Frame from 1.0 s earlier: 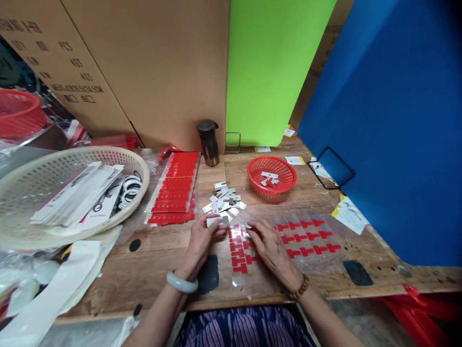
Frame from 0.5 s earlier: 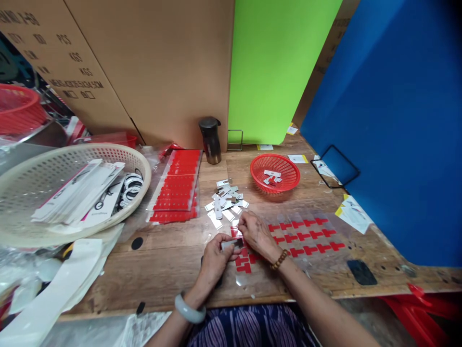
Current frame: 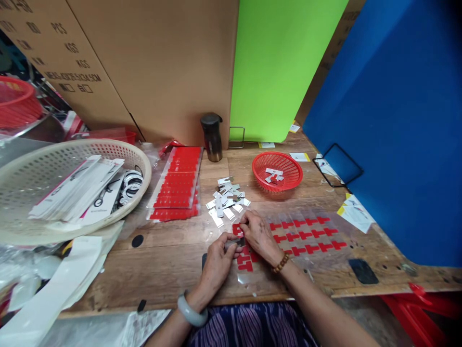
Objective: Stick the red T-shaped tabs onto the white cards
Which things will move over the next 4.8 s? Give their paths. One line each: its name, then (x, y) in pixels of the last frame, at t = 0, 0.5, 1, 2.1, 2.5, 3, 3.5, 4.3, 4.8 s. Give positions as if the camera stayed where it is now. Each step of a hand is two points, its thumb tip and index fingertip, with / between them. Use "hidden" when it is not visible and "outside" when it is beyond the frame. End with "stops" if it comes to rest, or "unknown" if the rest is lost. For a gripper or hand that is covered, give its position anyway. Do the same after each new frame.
white card: (233, 242) (235, 241) (235, 244) (238, 241) (236, 238) (236, 238) (238, 242) (243, 241) (243, 241)
red T-shaped tab: (238, 228) (238, 232) (247, 243) (251, 242) (250, 242) (253, 240) (253, 244) (251, 241) (250, 241)
left hand: (237, 244)/(239, 240) (238, 242)/(238, 234) (238, 244)/(239, 238) (242, 239)/(240, 234) (246, 242)/(235, 230) (250, 246)/(236, 231) (247, 244)/(240, 234) (250, 245)/(247, 234) (248, 245)/(247, 234)
right hand: (247, 225)/(243, 227) (244, 229)/(245, 232) (252, 240)/(255, 242) (254, 243)/(256, 245) (254, 244)/(255, 246) (252, 245)/(258, 245) (259, 243)/(264, 245) (257, 244)/(259, 245) (257, 244)/(258, 245)

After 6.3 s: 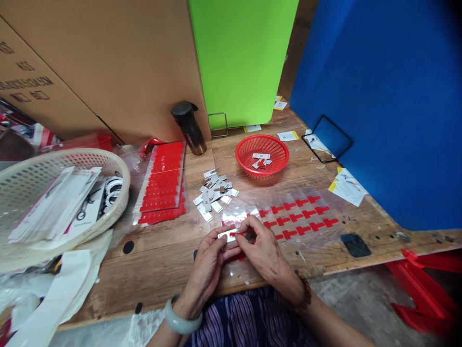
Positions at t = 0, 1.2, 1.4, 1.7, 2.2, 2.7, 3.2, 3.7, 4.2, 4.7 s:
white card: (228, 235) (229, 235) (228, 235) (229, 235) (228, 235) (224, 232) (224, 238) (224, 237) (223, 239) (221, 243)
left hand: (232, 235)/(232, 228) (233, 231)/(233, 226) (237, 235)/(233, 228) (236, 236)/(232, 229) (235, 232)/(233, 229) (232, 233)/(230, 228) (234, 237)/(228, 230) (234, 236)/(228, 230) (233, 238)/(227, 232) (230, 241)/(226, 236)

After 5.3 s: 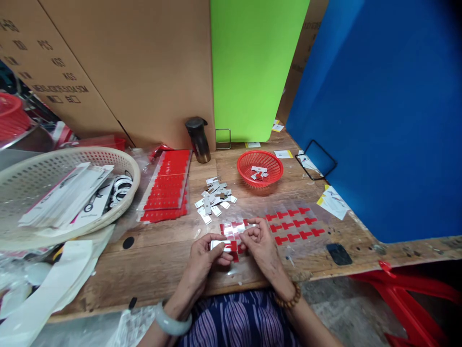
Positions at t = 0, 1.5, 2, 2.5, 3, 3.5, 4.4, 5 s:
white card: (221, 246) (228, 245) (228, 245) (225, 245) (226, 244) (225, 247) (226, 238) (225, 238)
left hand: (229, 241)/(225, 238) (233, 248)/(226, 243) (236, 249)/(226, 245) (230, 247)/(227, 245) (229, 248)/(233, 239) (227, 244)/(228, 244) (222, 240)/(228, 234) (228, 234)/(228, 233)
right hand: (240, 232)/(245, 226) (235, 240)/(233, 238) (235, 239)/(234, 239) (232, 238)/(235, 240) (232, 238)/(234, 240) (232, 243)/(231, 248) (228, 231)/(226, 233) (233, 233)/(228, 235)

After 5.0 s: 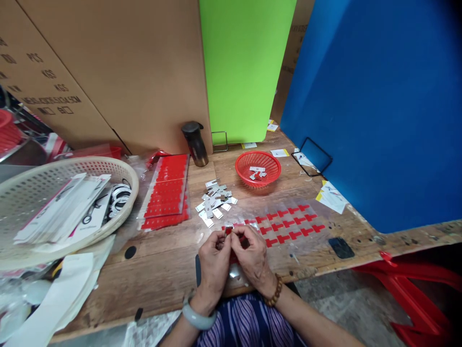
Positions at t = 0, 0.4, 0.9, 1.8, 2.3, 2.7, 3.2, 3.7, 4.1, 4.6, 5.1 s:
white card: (229, 240) (231, 254) (231, 254) (231, 252) (228, 252) (229, 254) (228, 250) (229, 253) (230, 255) (230, 258) (234, 254)
red T-shaped tab: hidden (231, 239) (231, 238) (231, 236) (230, 236) (232, 238) (229, 237) (230, 237) (232, 239) (232, 241) (237, 249)
left hand: (231, 236)/(231, 235) (237, 240)/(234, 238) (237, 241)/(236, 239) (236, 240)/(235, 238) (233, 240)/(231, 241) (236, 242)/(233, 243) (235, 239)/(232, 240) (234, 240)/(230, 240) (237, 241)/(233, 241) (237, 244)/(234, 243) (245, 254)/(239, 250)
right hand: (236, 234)/(232, 237) (239, 240)/(233, 246) (239, 239)/(237, 244) (240, 236)/(235, 238) (245, 227)/(245, 223) (235, 231)/(234, 236) (233, 236)/(235, 242) (240, 229)/(244, 232) (238, 229)/(241, 232) (234, 239)/(236, 238) (233, 240)/(238, 244)

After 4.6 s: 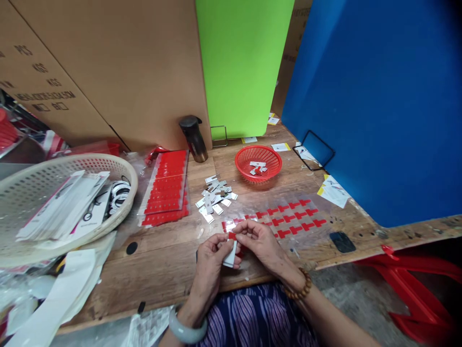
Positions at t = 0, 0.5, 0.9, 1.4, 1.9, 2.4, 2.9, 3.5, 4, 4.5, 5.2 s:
white card: (230, 254) (234, 249) (234, 248) (227, 244) (229, 220) hidden hidden hidden hidden hidden hidden
red T-shaped tab: (232, 236) (236, 244) (238, 240) (234, 241) (234, 219) hidden hidden hidden hidden hidden hidden
white card: hidden hidden hidden hidden hidden hidden (211, 213) (231, 239) (210, 226) (218, 218) (218, 217)
left hand: (237, 239)/(234, 239) (245, 249)/(238, 245) (241, 246)/(238, 248) (238, 242)/(234, 248) (220, 220)/(223, 226) (208, 208)/(207, 207) (209, 208)/(210, 217) (232, 239)/(231, 244) (213, 220)/(209, 223) (220, 214)/(219, 216) (219, 215)/(219, 217)
right hand: (234, 235)/(235, 234) (233, 235)/(238, 239) (239, 226)/(238, 237) (231, 231)/(236, 239) (234, 213)/(239, 213) (245, 193)/(248, 189) (242, 218)/(241, 217) (235, 241)/(231, 234) (240, 225)/(237, 227) (236, 226)/(233, 229) (236, 229)/(233, 234)

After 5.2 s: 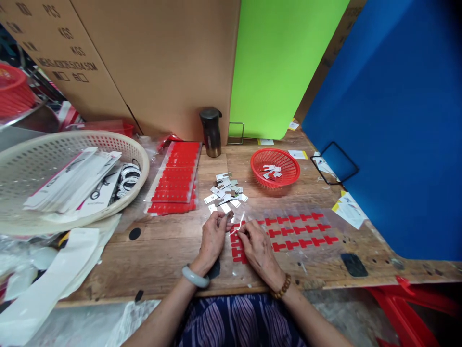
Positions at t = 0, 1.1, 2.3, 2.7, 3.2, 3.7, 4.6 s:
white card: (227, 217) (238, 245) (238, 243) (236, 240) (236, 242) (235, 243) (234, 247)
red T-shaped tab: (236, 227) (245, 245) (246, 245) (246, 244) (245, 243) (244, 244) (242, 248)
left hand: (228, 216)/(228, 217) (247, 254)/(245, 239) (251, 249)/(245, 240) (248, 247)/(242, 237) (248, 249)/(241, 240) stops
right hand: (244, 233)/(241, 238) (253, 244)/(254, 246) (253, 245)/(253, 247) (255, 246)/(252, 249) (254, 243)/(250, 243) (251, 243)/(249, 245) (240, 245)/(243, 247)

